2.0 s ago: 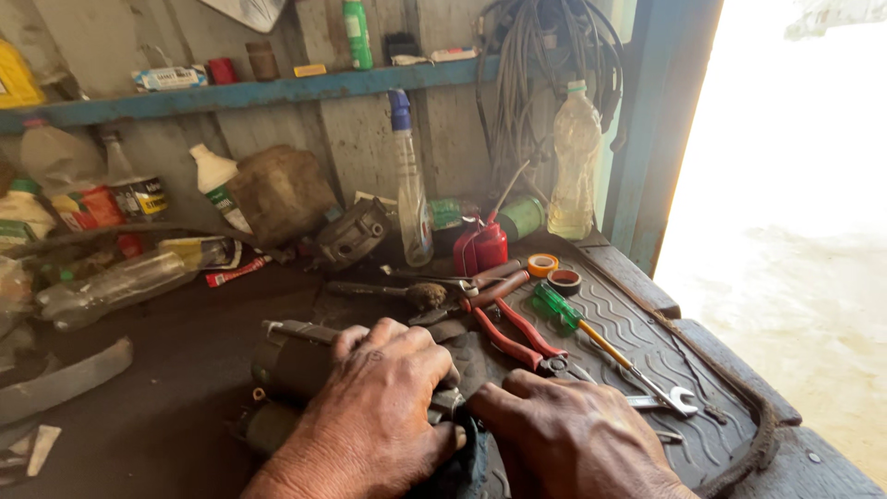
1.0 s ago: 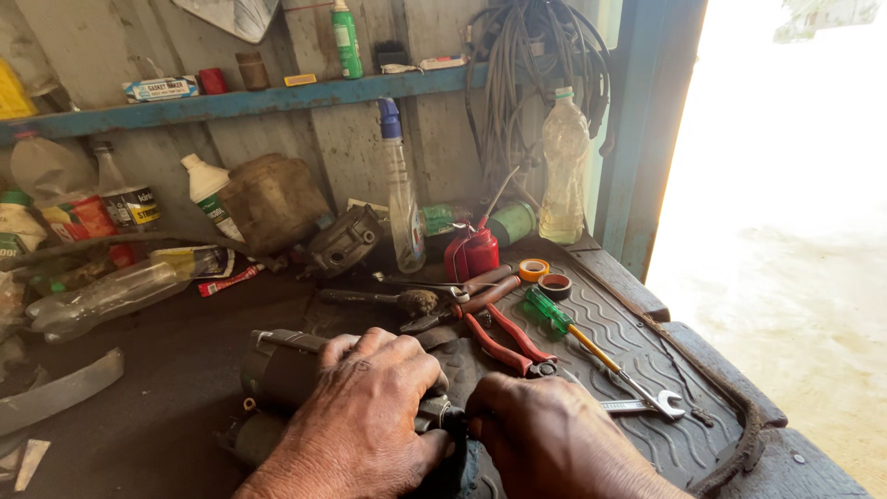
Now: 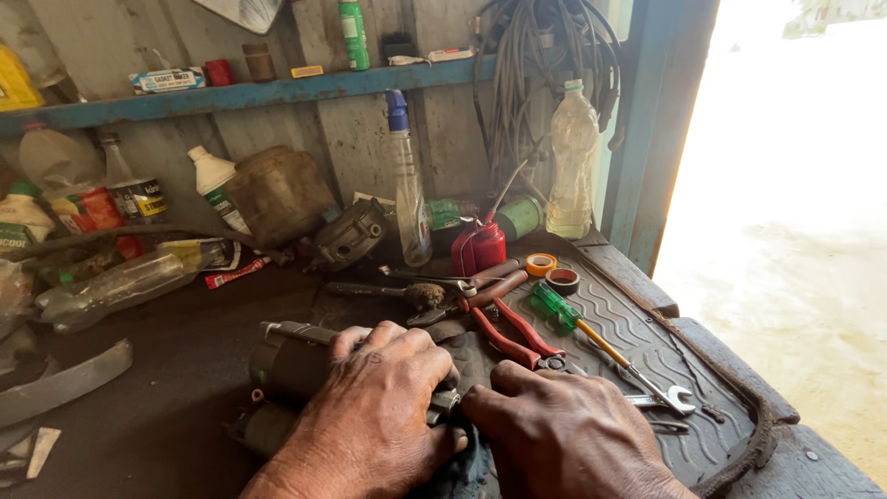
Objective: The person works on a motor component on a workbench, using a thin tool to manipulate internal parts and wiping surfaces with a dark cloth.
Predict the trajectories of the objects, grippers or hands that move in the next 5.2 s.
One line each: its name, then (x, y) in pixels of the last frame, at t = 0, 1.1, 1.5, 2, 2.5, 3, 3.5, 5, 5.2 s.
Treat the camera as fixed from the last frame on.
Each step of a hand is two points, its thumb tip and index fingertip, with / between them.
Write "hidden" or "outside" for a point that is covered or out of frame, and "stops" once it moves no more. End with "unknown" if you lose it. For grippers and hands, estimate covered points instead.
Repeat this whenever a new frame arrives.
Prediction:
metal starter motor: (326, 390) (320, 389) (384, 381) (398, 380) (395, 381) (395, 379) (397, 384) (376, 390) (380, 388)
dark blue-grey cloth: (464, 460) (458, 445) (319, 323) (366, 347) (367, 347) (368, 345) (370, 349) stops
thin metal rod tool: hidden hidden (550, 344) (537, 340) (540, 358) (519, 356) (550, 358) (466, 416) (464, 411)
left hand: (458, 447)/(442, 388) (459, 419)/(454, 396) (268, 271)/(251, 256) (357, 312)/(345, 304) (358, 312)/(348, 300) (353, 312)/(353, 301) (353, 314)/(351, 301) (358, 315)/(358, 303) (360, 313)/(361, 305)
right hand: (504, 445)/(491, 420) (494, 415)/(488, 405) (561, 342)/(534, 339) (500, 374)/(492, 398) (484, 404)/(481, 398) (475, 394)/(475, 393) (485, 392)/(486, 389) (501, 448)/(490, 429) (498, 440)/(495, 427)

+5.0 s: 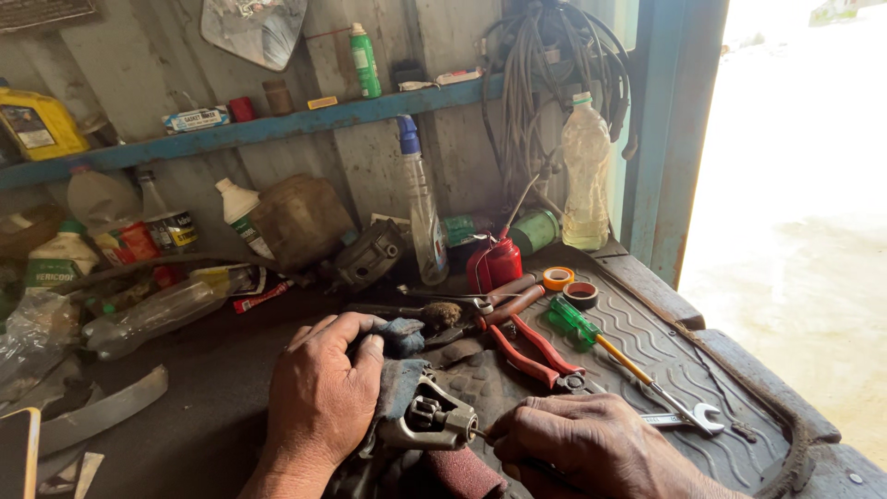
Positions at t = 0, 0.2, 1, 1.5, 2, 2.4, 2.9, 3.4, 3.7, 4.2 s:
metal starter motor: (394, 413) (397, 411) (397, 413) (400, 412) (400, 415) (406, 411) (356, 396) (401, 416) stops
dark blue-grey cloth: (395, 374) (395, 372) (395, 372) (389, 373) (390, 375) (396, 371) (450, 396) (384, 384) stops
thin metal rod tool: (485, 437) (483, 432) (480, 440) (479, 445) (606, 372) (594, 392) (608, 368) (581, 406) (581, 406) (590, 385)
left hand: (376, 336)/(375, 324) (377, 334)/(378, 326) (374, 337)/(376, 328) (374, 337)/(374, 328) (371, 339)/(371, 328) (379, 335)/(379, 322) (472, 402)/(478, 375) (357, 332)/(350, 329) stops
right hand: (522, 469)/(510, 450) (518, 461)/(514, 448) (500, 448)/(501, 434) (507, 481)/(501, 458) (521, 414)/(525, 418) (510, 418)/(507, 414) (529, 379)/(525, 380) (511, 427)/(508, 428) (503, 424)/(503, 424) (525, 422)/(514, 429)

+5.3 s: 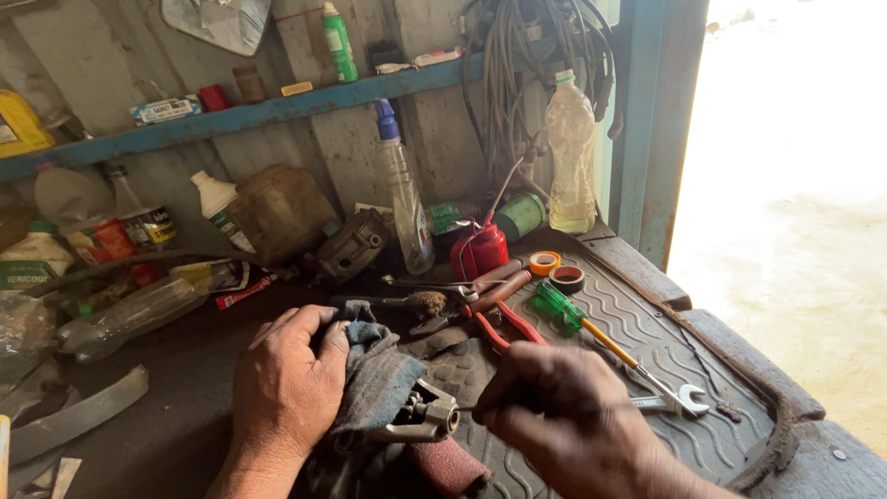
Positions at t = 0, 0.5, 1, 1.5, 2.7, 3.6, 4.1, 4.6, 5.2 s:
thin metal rod tool: (534, 409) (599, 449) (588, 446) (570, 469) (524, 467) (518, 470) (508, 482) (569, 450) (578, 456)
right hand: (488, 420)/(485, 423) (511, 443)/(502, 430) (507, 434)/(490, 425) (501, 454)/(488, 441) (506, 457)/(497, 444) (505, 455)/(498, 448) (493, 469)/(492, 459) (521, 440)/(509, 421) (507, 442)/(497, 426)

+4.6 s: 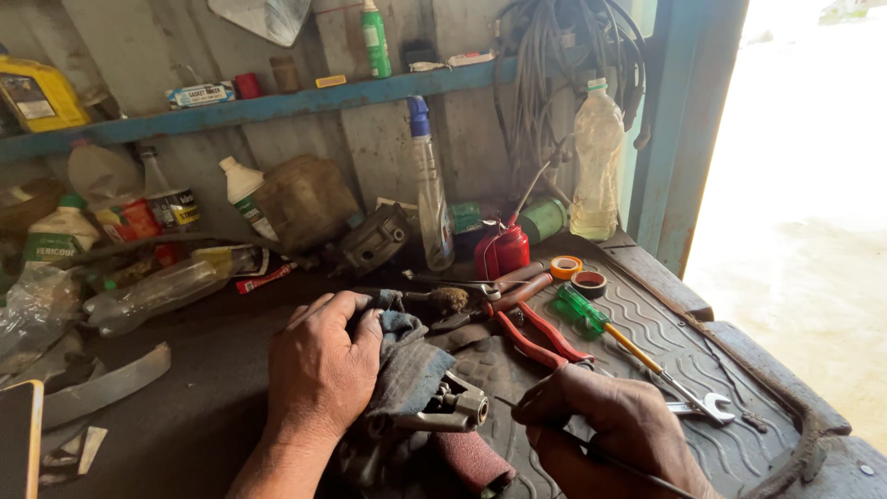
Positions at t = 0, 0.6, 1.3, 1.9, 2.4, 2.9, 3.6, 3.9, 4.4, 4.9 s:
metal starter motor: (407, 401) (409, 400) (410, 400) (408, 400) (409, 407) (347, 385) (338, 388) (331, 387) (336, 389) (339, 390)
dark blue-grey cloth: (406, 365) (406, 364) (406, 364) (406, 364) (416, 358) (358, 322) (349, 326) (342, 325) (347, 326) (350, 328)
thin metal rod tool: (596, 452) (605, 458) (598, 468) (551, 466) (649, 447) (648, 462) (601, 437) (599, 453) (604, 450) hidden
left hand: (374, 310)/(366, 312) (376, 310)/(367, 311) (379, 309)/(368, 308) (377, 312)/(367, 311) (414, 321)/(410, 307) (484, 431)/(490, 412) (479, 413)/(482, 398) (480, 417)/(479, 403) stops
right hand: (548, 439)/(536, 420) (533, 440)/(523, 424) (530, 446)/(523, 439) (531, 457)/(526, 449) (538, 401)/(541, 388) (545, 443)/(535, 429) (513, 432)/(508, 423) (515, 434)/(512, 424) (512, 440)/(513, 430) (514, 432)/(515, 418)

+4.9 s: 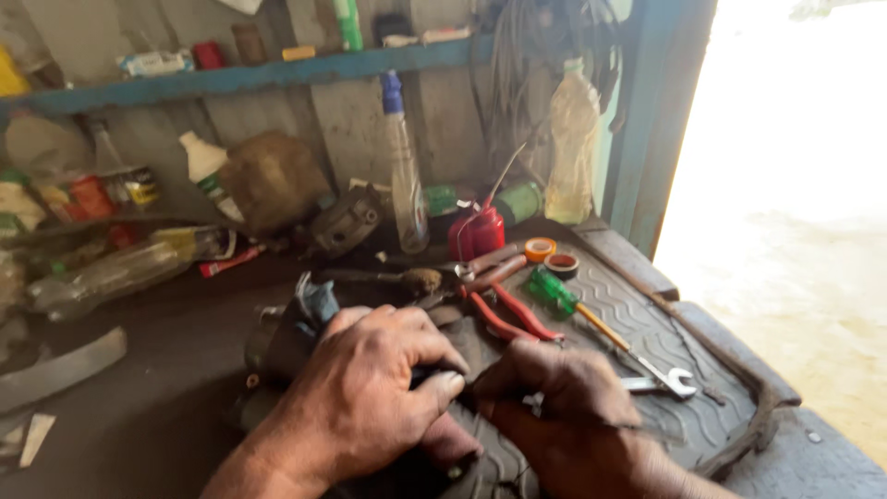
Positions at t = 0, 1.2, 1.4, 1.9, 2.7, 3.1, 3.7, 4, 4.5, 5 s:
metal starter motor: (305, 369) (327, 373) (326, 384) (335, 384) (390, 408) stops
dark blue-grey cloth: (317, 305) (318, 310) (315, 317) (315, 310) (350, 327) (305, 371) (569, 385) (679, 319) (564, 359) (569, 357)
thin metal rod tool: hidden (558, 414) (558, 415) (559, 417) (593, 385) (588, 381) (577, 374) (571, 370) stops
reddish sandpaper piece: (449, 441) (449, 441) (449, 441) (449, 441) (449, 441) (449, 441) (458, 447) (462, 451) (441, 438) (197, 418)
left hand: (457, 391)/(455, 378) (452, 393)/(450, 381) (453, 397)/(451, 383) (444, 414)/(449, 379) (316, 289)/(313, 273) (246, 333)/(232, 307) (585, 368)/(562, 312) (470, 481)/(468, 431) (449, 473)/(434, 448) (160, 419)/(141, 415)
right hand: (485, 409)/(486, 395) (483, 406)/(492, 402) (476, 410)/(488, 406) (488, 416)/(496, 405) (526, 367)/(525, 351) (571, 360)/(546, 307) (543, 424)/(520, 413) (708, 253)/(697, 231) (588, 343)/(585, 330) (592, 338)/(589, 322)

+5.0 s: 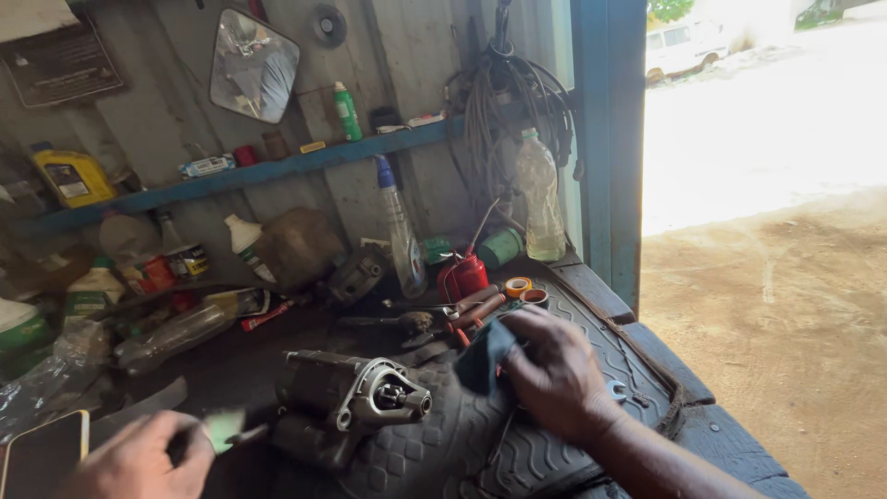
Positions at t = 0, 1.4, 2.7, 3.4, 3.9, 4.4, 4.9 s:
metal starter motor: (346, 399) (321, 397) (320, 395) (301, 397) (307, 396) (305, 391) (320, 379)
dark blue-grey cloth: (485, 360) (422, 429) (389, 403) (373, 385) (385, 393) (341, 388) (373, 355)
left hand: (204, 432)/(190, 429) (327, 356)/(313, 344) (317, 354)/(308, 347) (324, 350)/(314, 345) (326, 350)/(317, 344) (327, 354)/(315, 347) (324, 347)/(313, 343)
right hand: (497, 345)/(503, 334) (437, 409)/(418, 394) (419, 423)/(386, 402) (380, 466)/(346, 421) (401, 442)/(387, 428) (365, 411)/(342, 395) (392, 372)/(387, 365)

